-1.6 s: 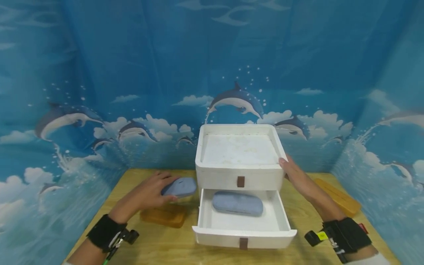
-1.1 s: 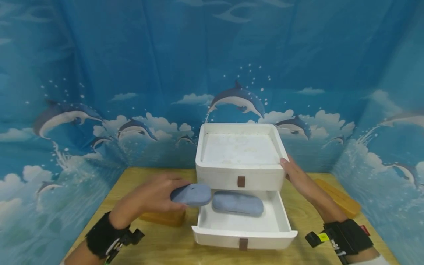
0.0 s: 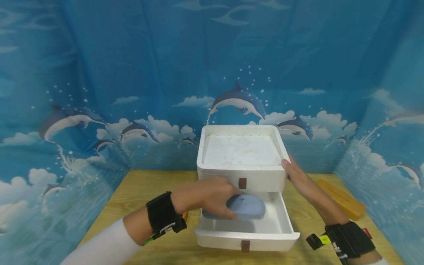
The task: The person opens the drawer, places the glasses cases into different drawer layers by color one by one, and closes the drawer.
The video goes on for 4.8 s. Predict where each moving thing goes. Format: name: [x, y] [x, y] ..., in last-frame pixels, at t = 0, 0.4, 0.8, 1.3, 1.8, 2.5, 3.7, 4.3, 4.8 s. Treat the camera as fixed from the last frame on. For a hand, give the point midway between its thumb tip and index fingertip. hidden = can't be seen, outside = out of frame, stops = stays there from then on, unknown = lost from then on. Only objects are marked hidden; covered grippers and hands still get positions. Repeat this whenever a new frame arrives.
blue glasses case: [233, 206] [237, 215] [238, 220] [237, 223] [237, 224] [232, 222] stops
left hand: [239, 208] [239, 220] [235, 225] [236, 225] [237, 225] [251, 232] outside outside [249, 256]

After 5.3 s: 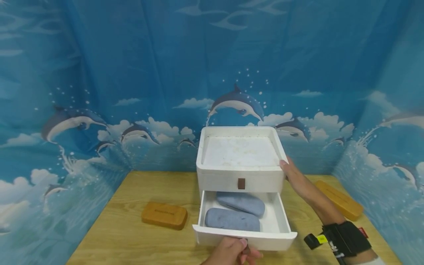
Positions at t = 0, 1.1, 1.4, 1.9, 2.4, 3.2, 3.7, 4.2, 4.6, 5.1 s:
white drawer with brown tab: [243, 225] [242, 214] [241, 209] [241, 207] [241, 206] [239, 203] [240, 199] stops
left hand: [250, 249] [246, 231] [243, 221] [242, 216] [240, 211] [240, 207] [242, 205] [236, 209] [232, 216] [237, 218]

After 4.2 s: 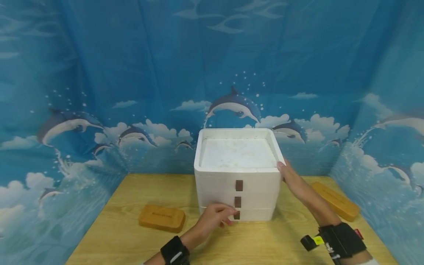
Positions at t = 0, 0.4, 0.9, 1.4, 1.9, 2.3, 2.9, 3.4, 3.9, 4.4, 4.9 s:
white drawer with brown tab: [237, 214] [237, 214] [237, 214] [237, 214] [237, 215] [237, 215] [237, 218] [238, 223] [238, 229] [239, 234] [239, 237]
left hand: [234, 211] [230, 218] [235, 220] [238, 218] [239, 216] [240, 217] [241, 226] [241, 236] [241, 247] [242, 256] outside

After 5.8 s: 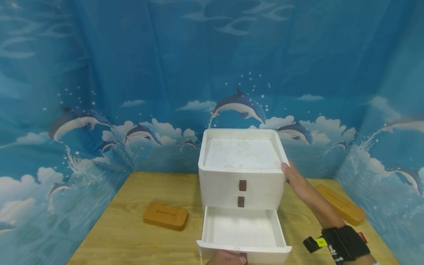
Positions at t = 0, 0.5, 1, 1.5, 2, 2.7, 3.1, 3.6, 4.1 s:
orange glasses case: [166, 216] [166, 216] [166, 216] [166, 216] [166, 216] [168, 215] [170, 215] [174, 213] [190, 210]

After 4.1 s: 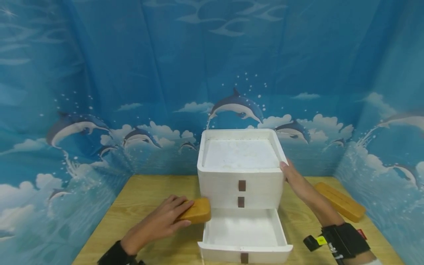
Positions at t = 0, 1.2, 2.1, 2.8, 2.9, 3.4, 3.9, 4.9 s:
orange glasses case: [189, 212] [235, 221] [241, 227] [240, 223] [240, 222] [239, 220] stops
left hand: [191, 211] [239, 224] [244, 233] [241, 230] [241, 230] [241, 227] [242, 227] [233, 170]

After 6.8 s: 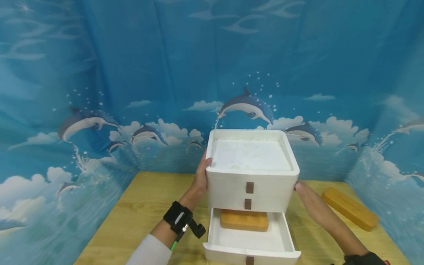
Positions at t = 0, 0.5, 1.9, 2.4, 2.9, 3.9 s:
orange glasses case: [350, 208] [350, 208] [346, 206] [344, 208] [342, 211] [318, 215]

